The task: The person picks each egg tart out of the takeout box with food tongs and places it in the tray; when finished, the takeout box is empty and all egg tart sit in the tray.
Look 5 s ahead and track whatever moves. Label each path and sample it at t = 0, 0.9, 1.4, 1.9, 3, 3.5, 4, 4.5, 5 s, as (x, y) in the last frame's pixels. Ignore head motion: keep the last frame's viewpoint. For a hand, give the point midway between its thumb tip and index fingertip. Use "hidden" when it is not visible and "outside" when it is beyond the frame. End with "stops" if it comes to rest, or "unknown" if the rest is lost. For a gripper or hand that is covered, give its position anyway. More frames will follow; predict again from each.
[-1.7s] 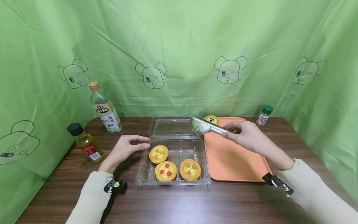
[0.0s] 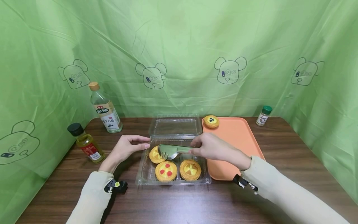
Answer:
metal food tongs: (185, 150) (181, 151) (182, 151) (184, 150) (201, 138) (216, 129) (233, 127) (246, 125) (253, 127)
egg tart with yellow fruit pieces: (158, 154) (157, 154) (157, 154) (159, 152) (174, 136) (188, 123) (205, 117) (220, 113) (229, 115)
right hand: (189, 153) (183, 153) (183, 154) (187, 153) (206, 143) (220, 134) (235, 130) (248, 127) (256, 129)

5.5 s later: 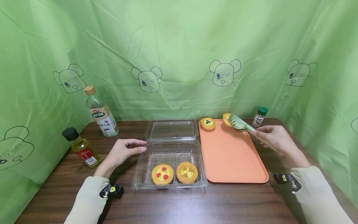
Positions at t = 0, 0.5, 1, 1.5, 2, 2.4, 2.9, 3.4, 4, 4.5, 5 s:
metal food tongs: (252, 130) (252, 132) (252, 132) (258, 130) (256, 128) (243, 127) (220, 136) (199, 148) (189, 157) (183, 159) (183, 158)
right hand: (255, 133) (255, 135) (256, 136) (261, 132) (257, 129) (246, 130) (225, 140) (205, 152) (191, 157) (187, 159) (186, 158)

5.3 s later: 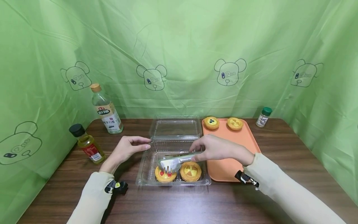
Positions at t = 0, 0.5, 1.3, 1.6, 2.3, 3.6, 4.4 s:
metal food tongs: (187, 158) (186, 159) (186, 158) (187, 157) (191, 154) (221, 135) (238, 132)
egg tart with red berries: (166, 173) (166, 173) (165, 171) (165, 169) (167, 164) (195, 135) (214, 128)
right hand: (190, 158) (189, 160) (189, 160) (190, 158) (194, 156) (225, 139) (243, 136)

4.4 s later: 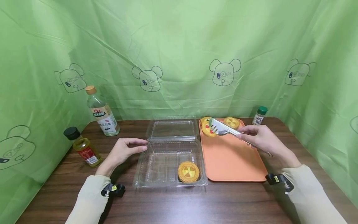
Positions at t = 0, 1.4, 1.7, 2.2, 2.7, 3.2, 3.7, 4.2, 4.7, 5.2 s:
metal food tongs: (234, 132) (235, 137) (235, 137) (239, 134) (232, 133) (213, 139) (206, 148) (204, 150) (201, 153) (199, 155)
egg tart with red berries: (210, 128) (212, 135) stops
right hand: (239, 136) (237, 140) (238, 140) (243, 137) (235, 136) (218, 142) (210, 149) (208, 151) (205, 153) (204, 156)

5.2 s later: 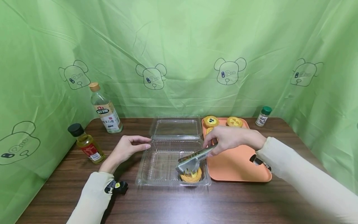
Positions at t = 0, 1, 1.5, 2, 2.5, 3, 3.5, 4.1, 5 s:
metal food tongs: (202, 154) (202, 151) (209, 144) (221, 137) (238, 133) (252, 133) (258, 133) (260, 136) (262, 137)
egg tart with yellow fruit wedges: (191, 173) (185, 167) (190, 157) (201, 147) (216, 139) (228, 135) (234, 133) (237, 135) (240, 137)
right hand: (207, 155) (205, 152) (214, 145) (226, 139) (243, 134) (256, 134) (262, 135) (262, 138) (266, 139)

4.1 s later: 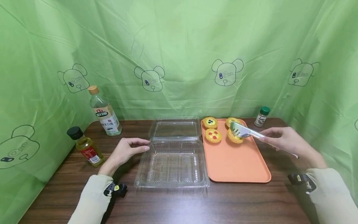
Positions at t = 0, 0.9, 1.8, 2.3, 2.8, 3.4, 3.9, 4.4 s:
metal food tongs: (259, 136) (261, 137) (260, 137) (264, 136) (266, 131) (275, 127) (280, 131) (282, 136)
right hand: (261, 138) (265, 139) (263, 139) (267, 137) (271, 133) (281, 131) (287, 135) (291, 141)

